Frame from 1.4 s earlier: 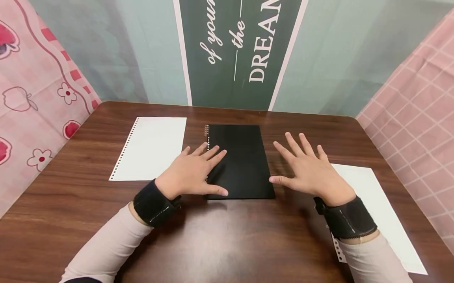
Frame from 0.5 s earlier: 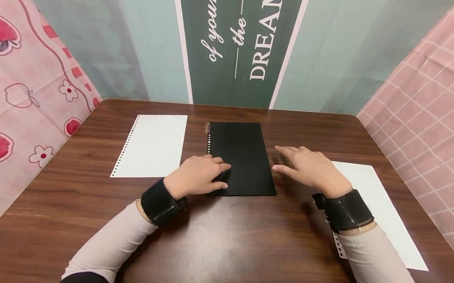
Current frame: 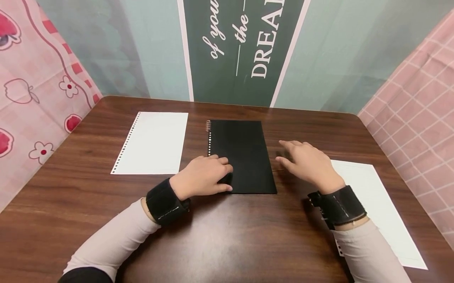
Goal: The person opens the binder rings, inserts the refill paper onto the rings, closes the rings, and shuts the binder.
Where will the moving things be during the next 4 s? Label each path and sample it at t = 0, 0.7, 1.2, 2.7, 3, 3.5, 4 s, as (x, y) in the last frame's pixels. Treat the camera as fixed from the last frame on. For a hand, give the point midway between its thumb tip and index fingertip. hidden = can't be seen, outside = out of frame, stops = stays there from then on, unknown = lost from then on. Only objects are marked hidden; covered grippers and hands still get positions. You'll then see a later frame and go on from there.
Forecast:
left hand: (235, 183) (241, 189) (237, 188) (230, 188) (227, 186) stops
right hand: (285, 150) (289, 147) (287, 146) (288, 142) (289, 143) (286, 139) (278, 132)

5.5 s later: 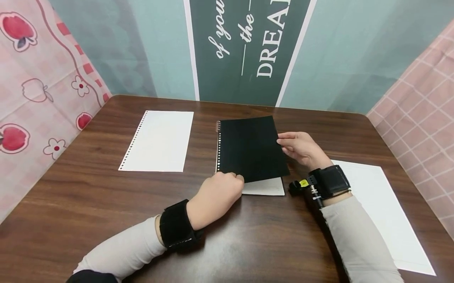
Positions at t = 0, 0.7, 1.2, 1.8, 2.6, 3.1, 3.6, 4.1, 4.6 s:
black ring binder notebook: (250, 153) (257, 153) (261, 157) (257, 159) (250, 162) (246, 162) (239, 160) (232, 160) (229, 159)
left hand: (235, 190) (239, 193) (242, 193) (235, 194) (232, 182) (219, 182) (210, 182) (200, 186) (195, 188)
right hand: (283, 139) (289, 129) (289, 120) (271, 108) (239, 101) (229, 102) (247, 108) (263, 118) (271, 126)

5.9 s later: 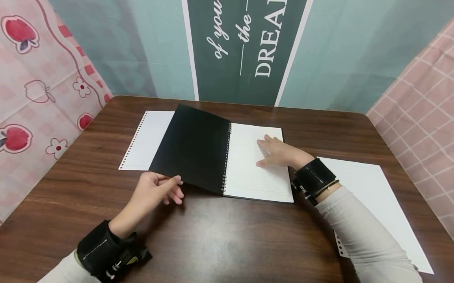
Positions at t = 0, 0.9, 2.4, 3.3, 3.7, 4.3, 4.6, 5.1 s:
black ring binder notebook: (227, 158) (226, 158) (228, 159) (229, 160) (230, 160) (231, 161) (231, 161) (236, 164)
left hand: (184, 182) (181, 188) (185, 201) (197, 159) (193, 158) (193, 162) stops

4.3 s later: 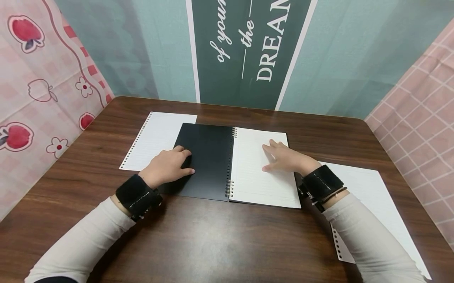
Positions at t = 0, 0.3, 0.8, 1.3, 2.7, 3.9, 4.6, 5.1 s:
black ring binder notebook: (232, 163) (232, 164) (237, 167) (244, 171) (248, 181) stops
left hand: (194, 164) (193, 164) (191, 162) (191, 162) (199, 180) (252, 119) (252, 126) (251, 132)
right hand: (268, 157) (269, 158) (274, 160) (280, 165) (285, 171) (265, 125) (256, 130) (255, 134)

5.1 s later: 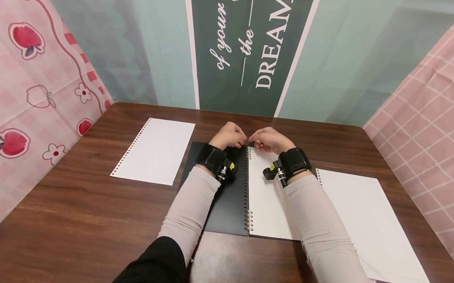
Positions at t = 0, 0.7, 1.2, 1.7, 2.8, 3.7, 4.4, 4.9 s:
left hand: (250, 138) (249, 145) (249, 147) (249, 147) (250, 147) (248, 154) stops
right hand: (255, 140) (257, 144) (256, 148) (257, 149) (256, 149) (260, 153) (257, 157) (257, 158)

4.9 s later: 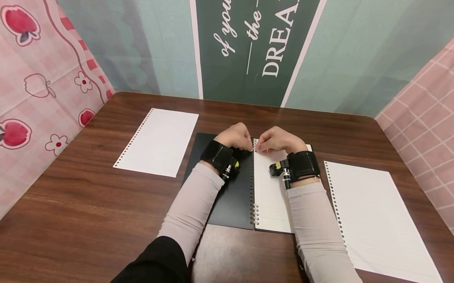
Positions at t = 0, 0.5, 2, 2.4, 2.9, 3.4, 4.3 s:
right hand: (264, 150) (263, 150) (262, 142) stops

